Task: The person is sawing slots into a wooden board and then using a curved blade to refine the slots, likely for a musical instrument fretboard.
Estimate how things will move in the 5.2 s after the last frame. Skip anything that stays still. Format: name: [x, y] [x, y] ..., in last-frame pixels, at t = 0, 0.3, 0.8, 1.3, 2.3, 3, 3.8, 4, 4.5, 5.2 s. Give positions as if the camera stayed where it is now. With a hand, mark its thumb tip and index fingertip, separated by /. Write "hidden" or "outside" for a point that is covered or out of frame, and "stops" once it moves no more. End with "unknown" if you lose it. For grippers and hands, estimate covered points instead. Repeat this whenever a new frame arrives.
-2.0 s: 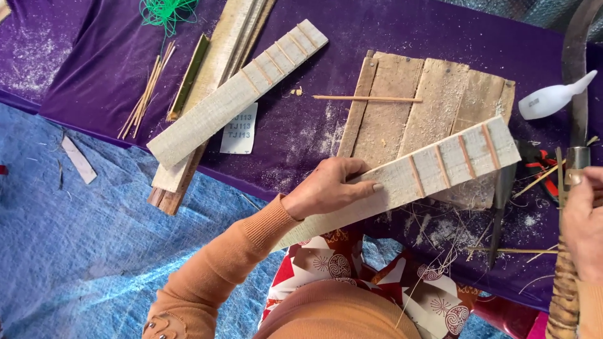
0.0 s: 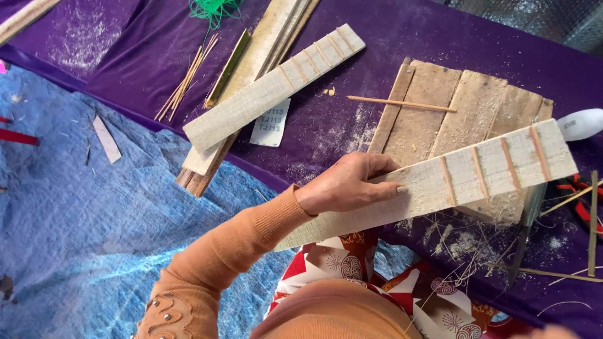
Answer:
pale wooden fretboard with four frets: [424, 188] [429, 194] [429, 199] [426, 204] [424, 202] [401, 161] [403, 154] stops
curved blade with wooden handle: hidden [497, 221] [422, 246] [413, 244] [410, 244] outside outside outside [591, 208] [593, 186]
single thin wooden fret stick: [401, 104] [401, 104] [401, 104] [401, 104] [401, 104] [401, 104] [402, 99] [417, 103] [402, 180] [404, 181]
left hand: [404, 190]/[403, 183] [400, 197]/[405, 189] [401, 201]/[406, 195] [400, 207]/[400, 197] [401, 205]/[396, 196] [408, 150]/[418, 141] [421, 97]/[408, 102] [417, 103]/[418, 110] [415, 179]/[418, 179] [408, 178]/[423, 179]

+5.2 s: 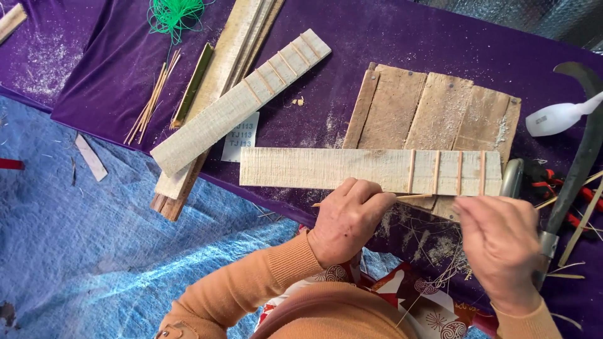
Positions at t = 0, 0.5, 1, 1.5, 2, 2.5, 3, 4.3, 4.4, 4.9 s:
single thin wooden fret stick: [373, 200] [377, 200] [379, 199] [378, 199] [374, 194] [374, 193] [376, 193] [353, 193] stops
left hand: [376, 197]/[390, 198] [382, 198]/[395, 197] [382, 197]/[395, 197] [378, 196]/[392, 199] [375, 190]/[366, 193] [405, 195]/[391, 194] [406, 192]/[399, 193] [374, 189]/[367, 191] stops
right hand: [458, 207]/[463, 201] [436, 199]/[438, 192] [436, 199]/[442, 191] [435, 197]/[436, 194] [434, 197]/[436, 194] [434, 197]/[437, 195] [434, 197]/[436, 194] [410, 197]/[418, 191] [413, 197]/[420, 191] [414, 194]/[418, 190]

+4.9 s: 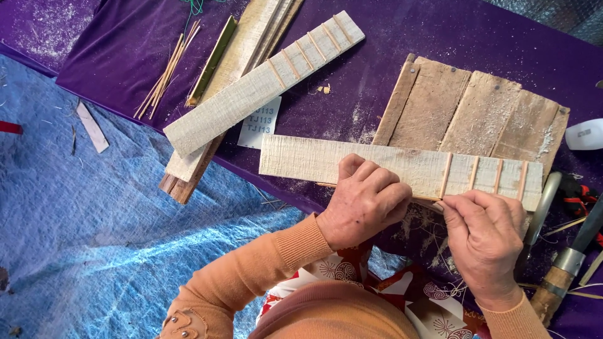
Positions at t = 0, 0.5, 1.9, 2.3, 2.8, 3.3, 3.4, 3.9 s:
right hand: [444, 199]/[449, 196] [444, 198]/[447, 196] [442, 198]/[447, 198] [439, 197]/[440, 193] [420, 196]/[421, 193] stops

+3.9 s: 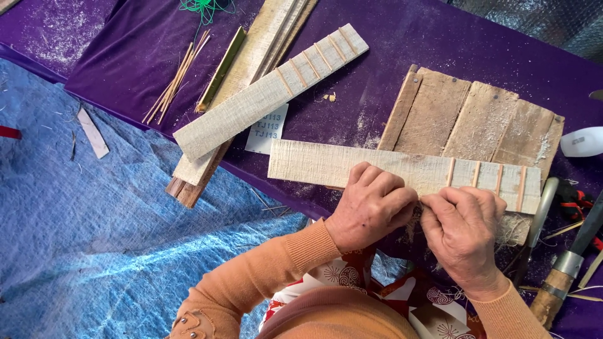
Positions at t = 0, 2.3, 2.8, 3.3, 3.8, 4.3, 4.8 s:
pale wooden fretboard with four frets: [404, 175] [416, 178] [416, 178] [416, 178] [416, 178] [403, 187] [412, 211]
curved blade with wooden handle: [591, 224] hidden hidden [516, 285] [447, 235] [453, 234] [435, 249]
single thin wooden fret stick: [386, 195] [341, 105] [367, 149] [339, 122] [312, 126] stops
left hand: [415, 201]/[411, 197] [345, 107]/[350, 104] [368, 150]/[373, 146] [341, 114]/[347, 123] [351, 114]/[346, 116] [388, 214]/[384, 162] [392, 248]/[380, 187]

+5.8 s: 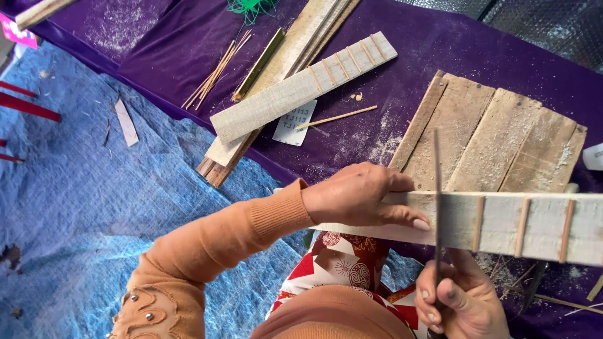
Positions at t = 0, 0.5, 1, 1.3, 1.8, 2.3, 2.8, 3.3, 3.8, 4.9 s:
pale wooden fretboard with four frets: [450, 219] [451, 225] [454, 222] [457, 222] [456, 226] [450, 238] [449, 236] [461, 240] [449, 250] [440, 228]
curved blade with wooden handle: [438, 254] [425, 258] [431, 253] [431, 253] [430, 253] [428, 257] [423, 258] [432, 260] [421, 267] [412, 265]
left hand: [420, 231]/[394, 206] [419, 232]/[408, 215] [423, 229]/[402, 215] [424, 233]/[404, 212] [422, 240]/[407, 215] [419, 252]/[402, 228] [419, 244]/[395, 227] [431, 251]/[402, 229] [418, 260]/[395, 238] [408, 235]/[402, 226]
right hand: [443, 287]/[441, 230] [431, 295]/[430, 231] [436, 295]/[437, 233] [435, 293]/[433, 232] [438, 291]/[434, 246] [435, 290]/[419, 253] [432, 283]/[418, 272] [442, 286]/[424, 289] [428, 291]/[415, 290] [415, 295]/[412, 257]

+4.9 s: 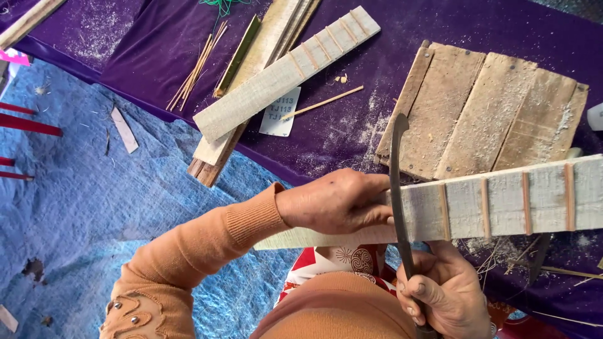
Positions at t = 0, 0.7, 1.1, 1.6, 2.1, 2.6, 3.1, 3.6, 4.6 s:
pale wooden fretboard with four frets: [426, 211] [425, 213] [420, 226] [417, 235] [425, 236] [429, 251] [436, 245] [434, 248] [428, 229]
left hand: [395, 221]/[390, 211] [392, 221]/[397, 207] [385, 237]/[392, 219] [384, 248]/[385, 228] [394, 250]/[395, 227] [398, 262]/[401, 241] [407, 254]/[416, 229] [401, 256]/[409, 230] [399, 246]/[399, 219]
right hand: [409, 280]/[406, 241] [410, 282]/[400, 247] [406, 286]/[394, 254] [403, 289]/[389, 264] [409, 284]/[394, 266] [411, 288]/[404, 269] [421, 279]/[407, 262] [418, 283]/[405, 266] [418, 280]/[401, 251]

